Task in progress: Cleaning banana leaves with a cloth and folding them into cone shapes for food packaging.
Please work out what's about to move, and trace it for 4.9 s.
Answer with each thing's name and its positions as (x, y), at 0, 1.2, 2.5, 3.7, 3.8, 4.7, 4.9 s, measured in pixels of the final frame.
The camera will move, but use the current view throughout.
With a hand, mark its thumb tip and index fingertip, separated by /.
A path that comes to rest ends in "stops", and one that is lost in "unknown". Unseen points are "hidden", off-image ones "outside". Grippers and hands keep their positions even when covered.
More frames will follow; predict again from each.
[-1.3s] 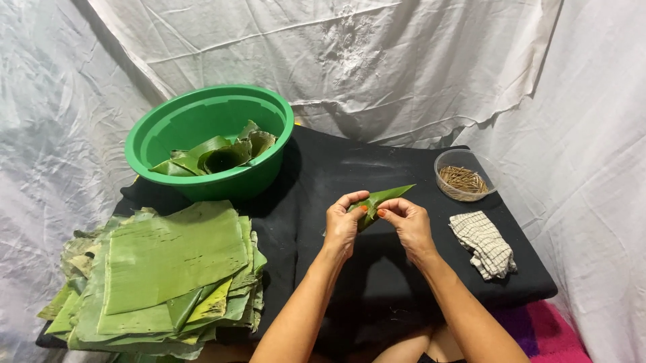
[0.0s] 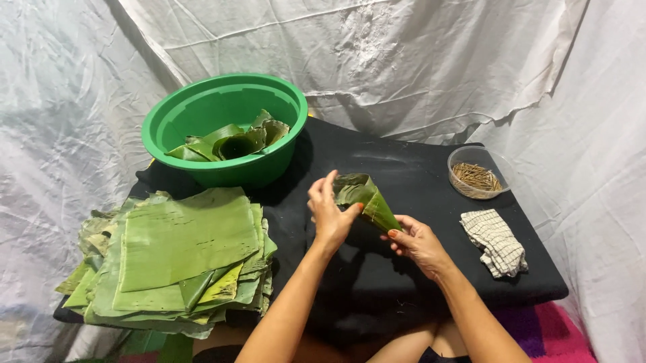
rolled banana leaf cone: (369, 204) (353, 218) (373, 218) (361, 213) (356, 210) (245, 143) (234, 130)
left hand: (361, 207)/(337, 172) (355, 216)/(347, 192) (334, 231)/(332, 217) (319, 226)/(317, 213) (317, 224)/(314, 211) (208, 129)/(192, 128) (191, 104)/(196, 115)
right hand: (389, 232)/(386, 218) (389, 209)/(383, 211) (404, 208)/(396, 199) (420, 197)/(388, 197) (418, 193)/(385, 194) (259, 142)/(257, 118) (244, 120)/(241, 97)

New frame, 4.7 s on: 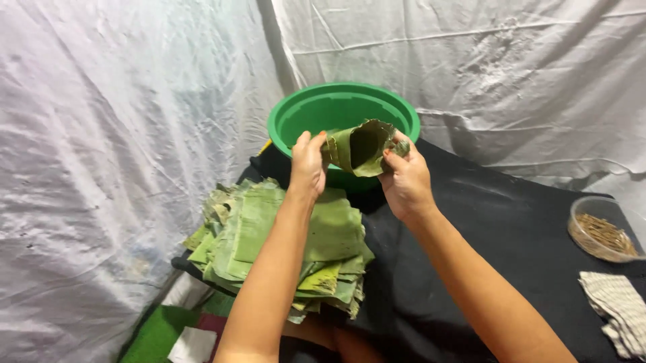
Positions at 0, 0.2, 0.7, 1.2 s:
rolled banana leaf cone: (360, 148) (353, 134) (346, 126) (327, 132)
left hand: (327, 129)/(309, 125) (319, 104)/(314, 113) (314, 89)/(315, 100) (321, 104)/(319, 112)
right hand: (382, 151)/(385, 127) (371, 127)/(373, 104) (358, 119)/(361, 105) (327, 132)/(335, 114)

